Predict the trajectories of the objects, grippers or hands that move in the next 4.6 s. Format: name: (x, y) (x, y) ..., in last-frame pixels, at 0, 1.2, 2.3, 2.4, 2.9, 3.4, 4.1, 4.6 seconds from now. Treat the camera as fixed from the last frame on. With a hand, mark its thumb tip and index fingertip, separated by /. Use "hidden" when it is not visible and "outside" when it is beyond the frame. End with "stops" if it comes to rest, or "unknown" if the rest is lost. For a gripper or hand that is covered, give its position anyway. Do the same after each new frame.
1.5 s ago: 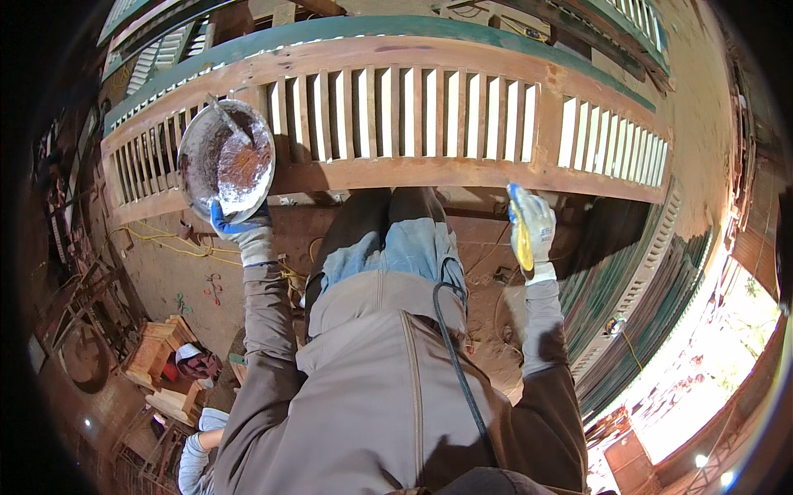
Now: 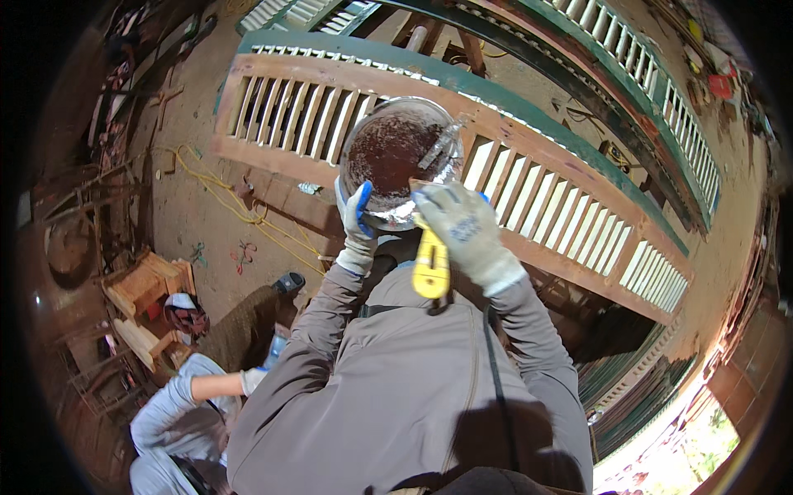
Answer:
round metal bowl of brown wood filler: (401, 162) (335, 151) (382, 133) (387, 130) (389, 126) (341, 125) stops
yellow-handled putty knife: (430, 247) (511, 188) (414, 154) (407, 122) (453, 133) (514, 171) (474, 180) (471, 177)
left hand: (373, 203)/(359, 185) (297, 182)/(301, 168) (346, 164)/(342, 147) (352, 154)/(344, 136) (359, 150)/(351, 132) (300, 154)/(300, 142) stops
right hand: (433, 218)/(425, 194) (508, 169)/(507, 147) (415, 156)/(416, 141) (400, 138)/(406, 134) (431, 136)/(428, 131) (504, 158)/(509, 143) (483, 167)/(483, 152) (475, 160)/(476, 142)

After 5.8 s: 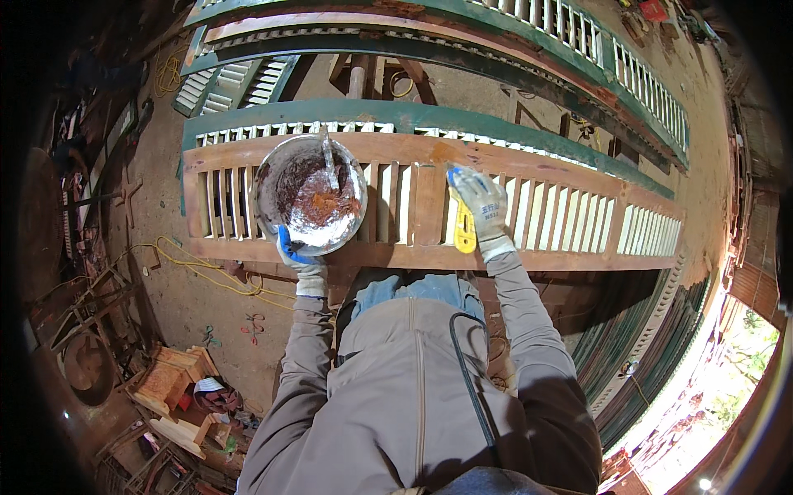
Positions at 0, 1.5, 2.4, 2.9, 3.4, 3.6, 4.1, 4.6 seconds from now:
yellow-handled putty knife: (462, 214) (499, 217) (497, 213) (497, 196) (477, 198) (474, 214) (471, 218) (484, 211)
right hand: (464, 192)/(456, 174) (495, 201)/(490, 185) (499, 192)/(495, 175) (498, 184)/(494, 165) (484, 185)/(481, 165) (481, 198)/(477, 181) (480, 198)/(474, 178) (488, 194)/(483, 178)

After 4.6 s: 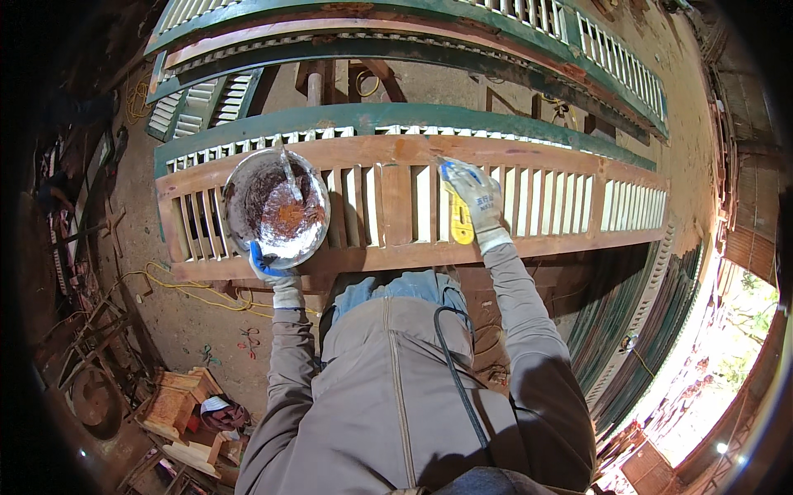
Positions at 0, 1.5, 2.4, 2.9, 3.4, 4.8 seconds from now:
round metal bowl of brown wood filler: (276, 208) (274, 201) (290, 309) (279, 302) (273, 216) (222, 187)
yellow-handled putty knife: (456, 204) (477, 229) (506, 151) (493, 194) (291, 288) (395, 296)
left hand: (260, 252)/(250, 242) (250, 241)/(253, 228) (290, 353)/(285, 339) (276, 348)/(271, 334) (261, 256)/(243, 237) (188, 211)/(200, 197)
right hand: (458, 186)/(452, 171) (460, 223)/(464, 212) (496, 156)/(482, 141) (472, 185)/(460, 168) (290, 263)/(279, 246) (404, 281)/(406, 261)

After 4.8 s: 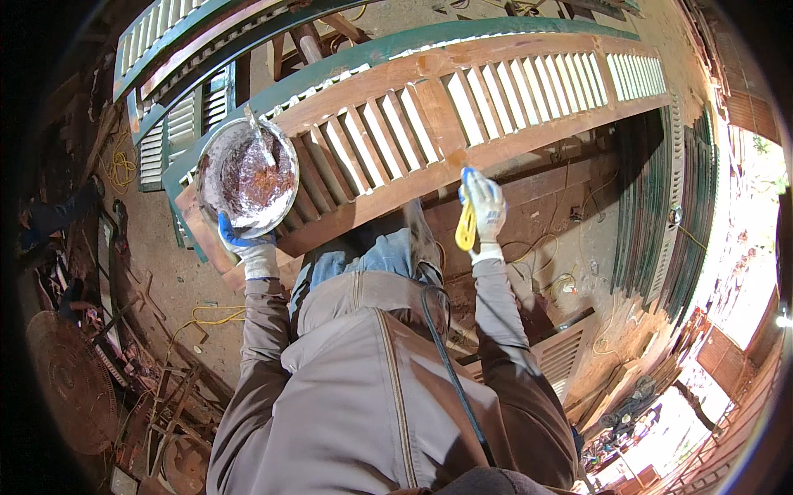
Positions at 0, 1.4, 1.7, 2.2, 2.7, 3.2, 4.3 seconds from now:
round metal bowl of brown wood filler: (248, 177) (228, 259) (230, 259) (238, 251) (242, 246) stops
yellow-handled putty knife: (466, 213) (448, 134) (443, 131) (384, 153) (335, 170) (334, 165) (337, 162)
left hand: (221, 215)/(227, 197) (227, 295)/(227, 277) (230, 294)/(231, 273) (235, 290)/(235, 271) (240, 287)/(241, 272) stops
right hand: (468, 195)/(463, 173) (444, 117)/(435, 103) (443, 120)/(431, 101) (376, 136)/(360, 120) (329, 153)/(308, 147) stops

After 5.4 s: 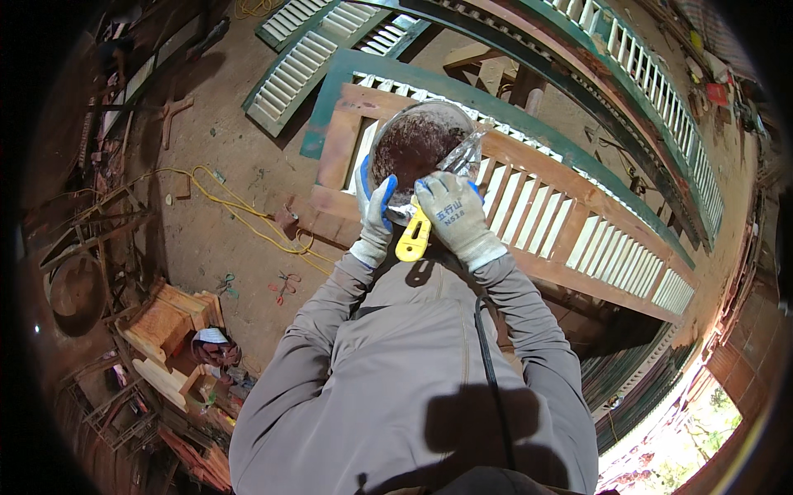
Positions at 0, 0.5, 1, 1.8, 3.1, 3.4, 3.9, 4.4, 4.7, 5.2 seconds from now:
round metal bowl of brown wood filler: (424, 156) (372, 153) (335, 158) (326, 157) (307, 163) (309, 161) (324, 154) (294, 181) (255, 192) (275, 170)
yellow-handled putty knife: (416, 223) (539, 189) (486, 192) (521, 231) (541, 238) (546, 233) (548, 221) (424, 171) (371, 157) (381, 164)
left hand: (392, 188)/(374, 161) (333, 187)/(329, 172) (299, 191)/(302, 180) (294, 190)/(293, 179) (278, 195)/(282, 184) (279, 190)/(285, 179) (288, 187)/(292, 174) (265, 217)/(266, 201) (235, 225)/(239, 212) (249, 205)/(256, 194)
right hand: (428, 202)/(425, 189) (509, 191)/(510, 174) (494, 178)/(490, 159) (523, 211)/(524, 194) (537, 219)/(532, 204) (546, 215)/(542, 202) (545, 206)/(542, 189) (419, 150)/(411, 130) (377, 140)/(369, 121) (382, 145)/(376, 128)

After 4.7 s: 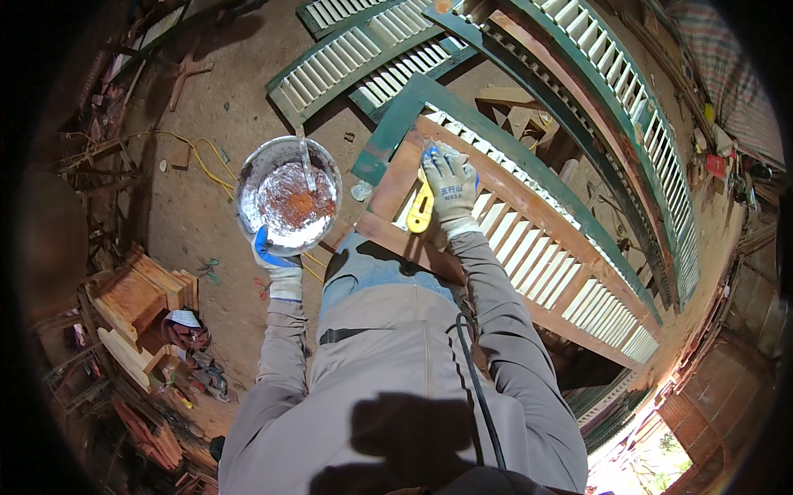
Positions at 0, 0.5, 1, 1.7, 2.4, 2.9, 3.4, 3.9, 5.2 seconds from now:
round metal bowl of brown wood filler: (287, 196) (315, 177) (334, 160) (366, 153) (308, 175) (304, 183) (301, 180) (300, 181) (295, 191)
yellow-handled putty knife: (424, 193) (432, 203) (447, 179) (346, 194) (424, 201) (427, 203) (439, 208) (442, 187) (455, 199)
left hand: (261, 228)/(265, 212) (281, 209)/(288, 197) (295, 197)/(301, 187) (338, 184)/(327, 165) (272, 207)/(275, 193) (267, 216)/(274, 200) (264, 212)/(271, 196) (263, 214)/(271, 197) (262, 225)/(267, 210)
right hand: (433, 178)/(430, 157) (438, 185)/(435, 166) (445, 168)/(443, 148) (366, 190)/(361, 172) (431, 181)/(421, 164) (423, 182)/(416, 166) (441, 189)/(431, 174) (446, 172)/(439, 153) (461, 183)/(454, 167)

